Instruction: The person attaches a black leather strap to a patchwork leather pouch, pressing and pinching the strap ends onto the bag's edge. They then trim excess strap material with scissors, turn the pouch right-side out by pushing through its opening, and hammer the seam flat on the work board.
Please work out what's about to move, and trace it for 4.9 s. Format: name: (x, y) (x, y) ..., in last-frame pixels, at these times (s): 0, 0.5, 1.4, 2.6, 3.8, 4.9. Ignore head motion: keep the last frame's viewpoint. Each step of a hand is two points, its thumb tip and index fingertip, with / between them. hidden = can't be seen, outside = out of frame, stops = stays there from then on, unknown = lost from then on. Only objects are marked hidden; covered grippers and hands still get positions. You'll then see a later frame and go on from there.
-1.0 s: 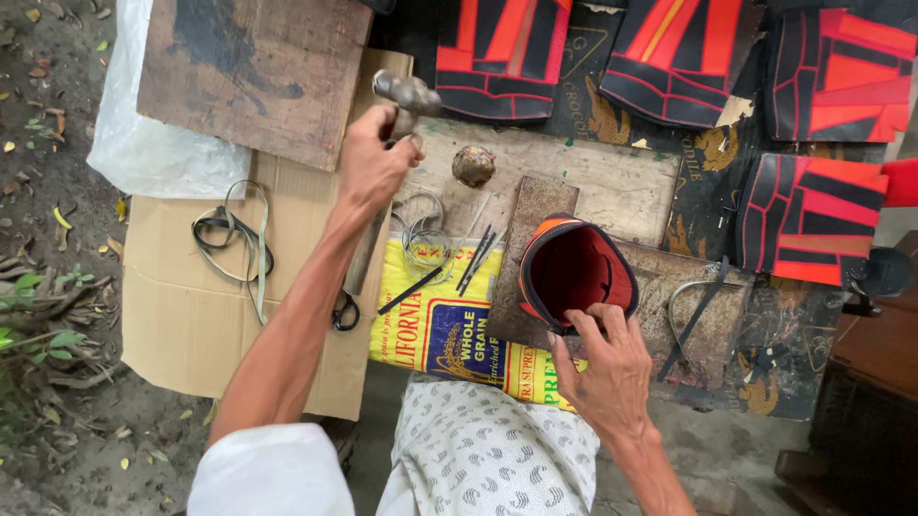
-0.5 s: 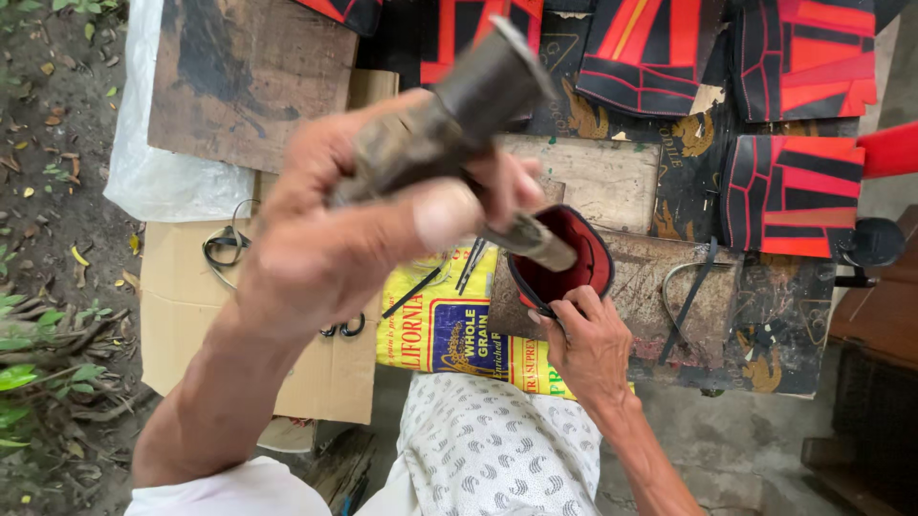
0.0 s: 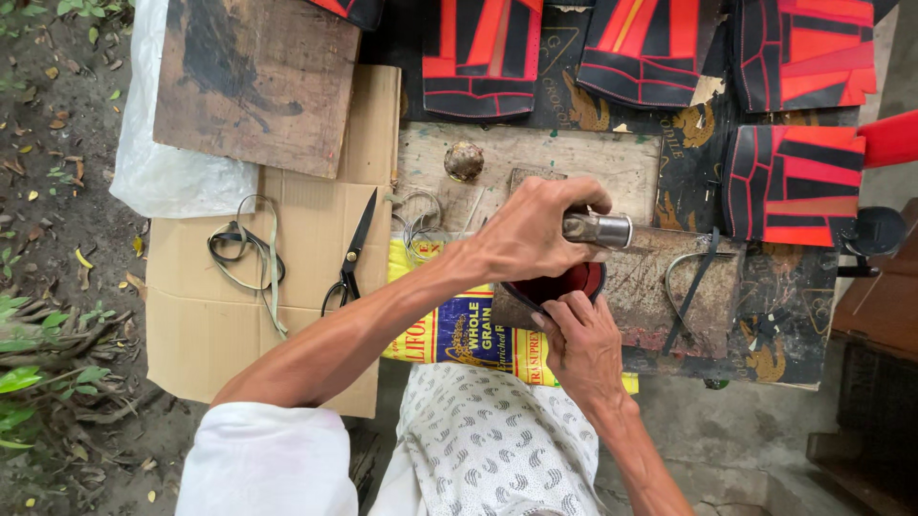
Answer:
metal-headed hammer: (581, 231) (575, 230) (579, 272) (589, 292) (585, 231) (592, 243)
red and black patchwork leather pouch: (559, 275) (565, 275) (581, 268) (570, 262) (581, 275) (581, 277)
left hand: (594, 247)/(604, 210) (587, 240)/(597, 220) (584, 284)/(595, 263) (587, 309)/(602, 287) (583, 245)/(601, 221) (585, 257)/(603, 231)
right hand: (541, 317)/(548, 308) (544, 318)/(552, 308) (563, 320)/(570, 309) (564, 330)/(569, 321) (569, 328)/(566, 307) (566, 332)/(562, 312)

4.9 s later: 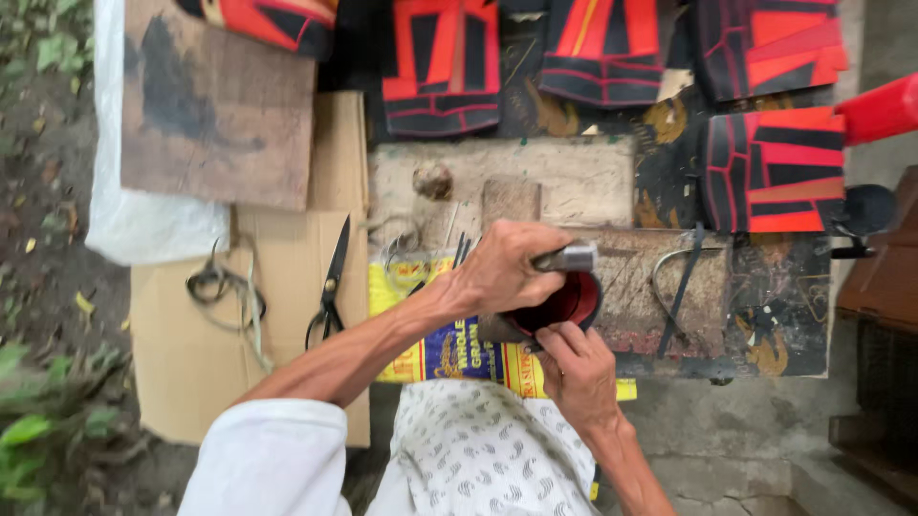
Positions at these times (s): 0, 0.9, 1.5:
metal-headed hammer: (556, 262) (558, 262) (559, 281)
left hand: (551, 277)/(566, 249) (557, 275)/(573, 240) (561, 297)/(571, 277)

